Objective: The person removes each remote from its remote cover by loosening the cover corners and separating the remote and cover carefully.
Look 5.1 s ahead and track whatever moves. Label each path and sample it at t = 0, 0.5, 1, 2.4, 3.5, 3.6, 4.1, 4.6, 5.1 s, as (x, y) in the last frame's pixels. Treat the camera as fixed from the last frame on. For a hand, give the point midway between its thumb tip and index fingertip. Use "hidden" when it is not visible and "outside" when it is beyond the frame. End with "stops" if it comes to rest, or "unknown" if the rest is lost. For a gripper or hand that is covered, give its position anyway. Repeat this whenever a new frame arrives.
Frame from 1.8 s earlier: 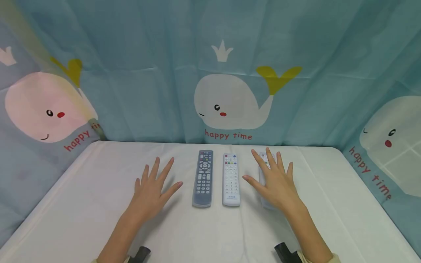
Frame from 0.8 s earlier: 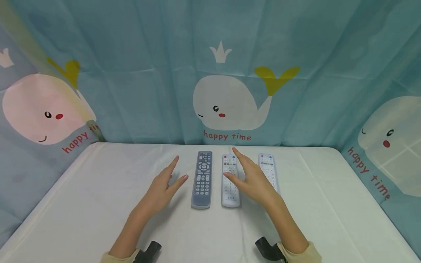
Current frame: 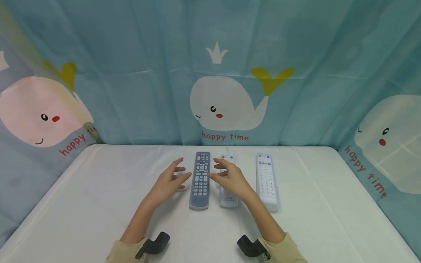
black remote control: (201, 180) (201, 180) (201, 180) (198, 178) (199, 175) (199, 174) (201, 172) (201, 169) (203, 168)
translucent silicone remote cover: (201, 180) (201, 180) (201, 181) (198, 178) (199, 175) (199, 174) (201, 172) (201, 169) (203, 168)
left hand: (181, 167) (185, 171) (190, 179) (188, 179) (187, 173) (187, 172) stops
right hand: (207, 168) (204, 172) (201, 181) (202, 178) (203, 172) (204, 170) (208, 163) stops

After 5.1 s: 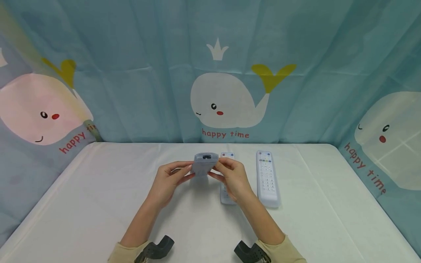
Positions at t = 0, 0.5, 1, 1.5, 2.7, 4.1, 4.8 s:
black remote control: (204, 165) (202, 175) (199, 180) (199, 181) (198, 187) stops
translucent silicone remote cover: (204, 165) (202, 175) (199, 181) (199, 182) (198, 189) stops
left hand: (187, 167) (188, 169) (188, 170) (186, 169) (186, 164) (185, 156) (183, 157)
right hand: (208, 163) (205, 166) (202, 169) (203, 167) (201, 164) (200, 158) (199, 160)

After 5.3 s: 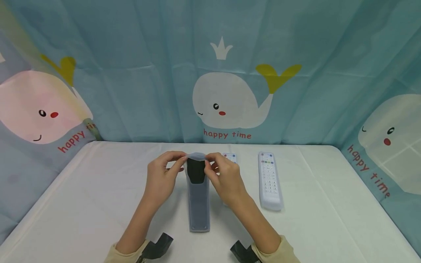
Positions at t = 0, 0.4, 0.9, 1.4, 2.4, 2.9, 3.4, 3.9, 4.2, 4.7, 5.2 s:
left hand: (182, 158) (181, 158) (180, 157) (180, 157) (181, 161) (182, 161) (182, 160) (185, 172) (186, 178) (183, 180) (183, 181)
right hand: (202, 162) (202, 163) (201, 160) (202, 160) (202, 161) (203, 162) (204, 160) (205, 157) (204, 160) (204, 179) (206, 182)

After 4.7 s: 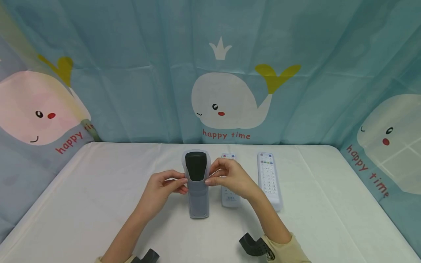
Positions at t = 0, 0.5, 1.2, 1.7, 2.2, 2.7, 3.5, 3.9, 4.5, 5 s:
black remote control: (198, 186) (198, 186) (194, 184) (198, 183) (194, 182) (188, 181) (192, 187) (193, 180) (194, 176) (197, 175)
translucent silicone remote cover: (198, 187) (198, 187) (194, 186) (197, 185) (192, 184) (185, 184) (188, 190) (187, 181) (188, 178) (189, 177)
left hand: (182, 181) (182, 182) (178, 183) (188, 181) (185, 177) (179, 175) (183, 182) (178, 184) (173, 184) (172, 184)
right hand: (203, 180) (205, 183) (203, 192) (204, 191) (206, 180) (213, 163) (209, 174) (213, 170) (216, 168) (218, 166)

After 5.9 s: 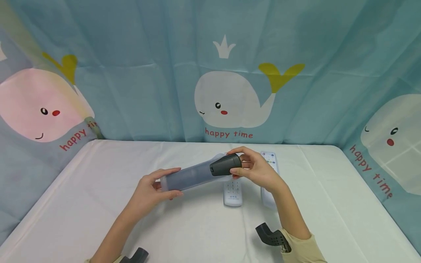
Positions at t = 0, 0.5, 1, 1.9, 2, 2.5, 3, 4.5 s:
black remote control: (204, 172) (206, 172) (208, 172) (212, 170) (215, 169) (217, 168) (220, 166) (223, 164)
right hand: (225, 164) (227, 164) (230, 164) (236, 162) (238, 162) (240, 161) (243, 159) (242, 153)

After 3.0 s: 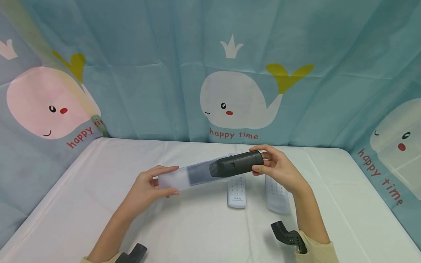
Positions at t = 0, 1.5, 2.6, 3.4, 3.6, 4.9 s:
black remote control: (225, 167) (228, 165) (224, 164) (222, 163) (222, 163) (235, 149)
translucent silicone remote cover: (195, 175) (192, 179) (193, 185) (192, 187) (191, 187) (179, 186)
left hand: (173, 181) (176, 178) (183, 185) (184, 185) (183, 184) (170, 184)
right hand: (248, 161) (248, 154) (245, 147) (244, 145) (245, 145) (261, 135)

